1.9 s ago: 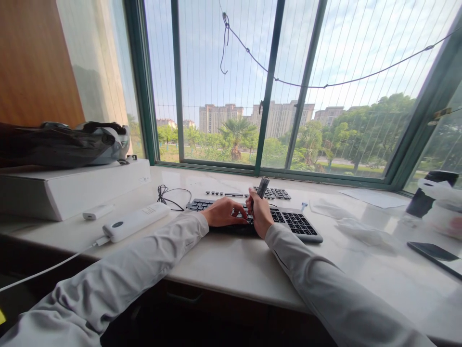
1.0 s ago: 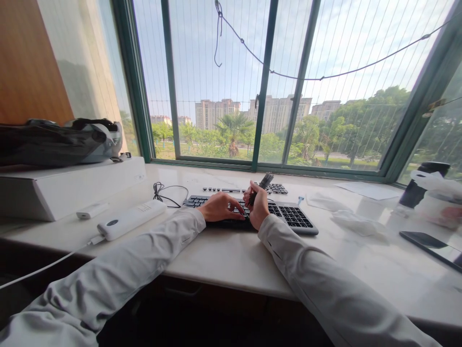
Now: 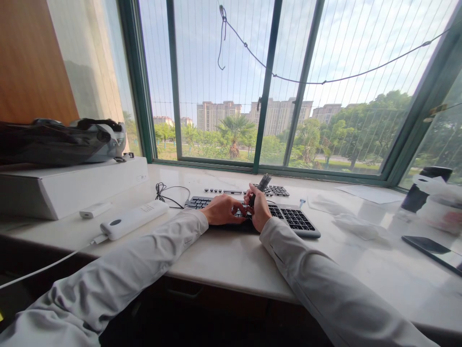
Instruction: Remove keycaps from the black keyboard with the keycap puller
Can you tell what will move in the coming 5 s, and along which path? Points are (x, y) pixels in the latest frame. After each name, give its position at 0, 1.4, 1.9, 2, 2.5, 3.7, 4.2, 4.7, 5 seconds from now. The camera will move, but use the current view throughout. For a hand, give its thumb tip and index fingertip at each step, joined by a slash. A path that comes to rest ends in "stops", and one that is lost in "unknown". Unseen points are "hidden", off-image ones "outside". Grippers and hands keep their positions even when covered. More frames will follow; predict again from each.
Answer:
black keycap puller tool: (259, 190) (261, 191) (262, 192) (261, 192) (261, 192) (254, 195) (270, 191) stops
left hand: (244, 220)/(244, 216) (245, 219)/(245, 216) (246, 219)/(245, 216) (246, 219)/(245, 216) (246, 220)/(246, 217) (245, 221)/(243, 219) (249, 210)/(247, 206) (249, 207)/(248, 201) (249, 205)/(248, 200)
right hand: (250, 184)/(250, 196) (251, 185)/(253, 196) (252, 186)/(256, 195) (252, 186)/(255, 194) (251, 187)/(253, 197) (239, 192)/(247, 208) (262, 178)/(267, 194) (266, 178)/(267, 194) (266, 178)/(267, 194)

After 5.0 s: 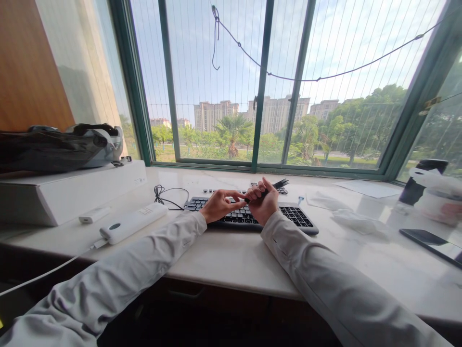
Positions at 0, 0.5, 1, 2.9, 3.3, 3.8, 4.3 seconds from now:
black keycap puller tool: (269, 191) (266, 190) (266, 189) (253, 182) (249, 188) (262, 188) (269, 196)
black keycap: (245, 200) (245, 201) (246, 200) (235, 185) (236, 190) (223, 192) (220, 188)
left hand: (247, 203)/(246, 199) (245, 204)/(246, 201) (246, 204)/(247, 201) (235, 185)/(234, 185) (238, 193)/(237, 188) (230, 195)/(229, 191) (224, 188)/(220, 186)
right hand: (262, 176)/(265, 192) (258, 177)/(262, 192) (258, 179)/(262, 192) (238, 186)/(238, 190) (240, 190)/(243, 196) (265, 190)/(263, 191) (277, 201)/(276, 198)

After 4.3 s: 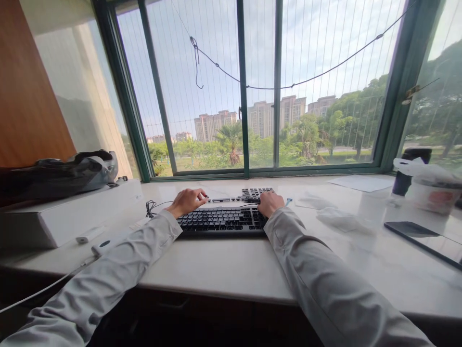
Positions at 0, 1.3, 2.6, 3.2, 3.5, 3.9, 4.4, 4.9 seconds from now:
black keycap puller tool: (255, 200) (261, 200) (261, 200) (261, 200) (262, 200) (261, 198) (245, 195) (249, 186)
black keycap: (206, 198) (235, 197) (236, 196) hidden hidden hidden hidden hidden
left hand: (208, 198)/(206, 196) (236, 197)/(234, 195) (238, 195)/(236, 195) (235, 191)/(233, 192) (230, 194)/(228, 196) (218, 211)/(218, 210) (217, 223)/(219, 221) (220, 227)/(222, 222)
right hand: (262, 205)/(262, 202) (266, 205)/(266, 200) (265, 205)/(266, 200) (266, 205)/(266, 200) (267, 205)/(267, 201) (266, 202)/(266, 200) (246, 196)/(242, 193) (235, 185)/(237, 191)

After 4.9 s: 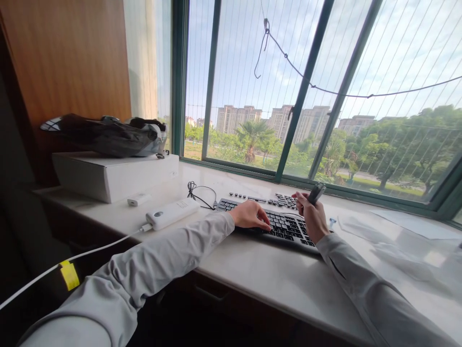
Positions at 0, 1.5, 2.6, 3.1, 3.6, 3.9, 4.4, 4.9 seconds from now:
black keycap puller tool: (313, 198) (293, 207) hidden (286, 203) (286, 204) (285, 205) (286, 207) (298, 195)
left hand: (273, 231)/(270, 226) (271, 230)/(271, 226) (271, 230)/(271, 226) (274, 229)/(268, 226) (274, 230)/(267, 226) (274, 230)/(267, 225) (273, 229)/(267, 226) (272, 219)/(269, 216)
right hand: (297, 192)/(292, 198) (279, 198)/(282, 204) unknown

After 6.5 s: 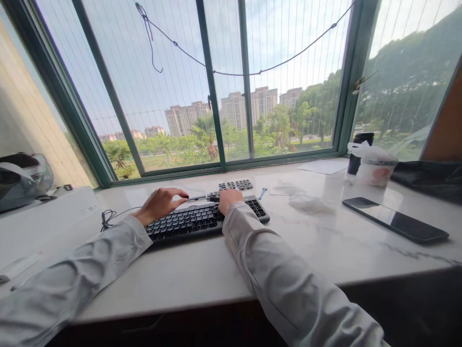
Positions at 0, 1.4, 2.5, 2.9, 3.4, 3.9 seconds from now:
black keycap puller tool: (217, 200) (220, 196) (219, 196) (220, 196) (218, 194) (206, 184)
black keycap: (188, 199) (206, 195) (207, 195) hidden hidden hidden
left hand: (188, 200)/(189, 197) (207, 194)/(207, 193) (207, 191)/(208, 191) (202, 190)/(202, 191) (185, 211)/(184, 212) (183, 223)/(184, 222)
right hand: (222, 203)/(221, 199) (227, 204)/(227, 199) (227, 205)/(226, 199) (226, 204)/(226, 199) (223, 199)/(224, 198) (192, 185)/(194, 195)

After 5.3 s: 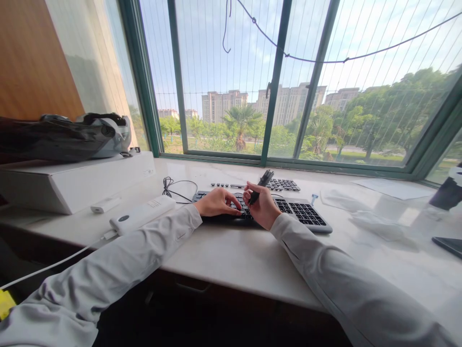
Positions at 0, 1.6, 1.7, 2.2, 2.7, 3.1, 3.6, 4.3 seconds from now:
black keycap puller tool: (260, 187) hidden (252, 186) (247, 190) (263, 184) (260, 184) (261, 184) (255, 184)
left hand: (242, 214)/(241, 210) (242, 214)/(240, 212) (242, 214)/(240, 212) (241, 214)/(230, 213) (244, 215)/(242, 210) stops

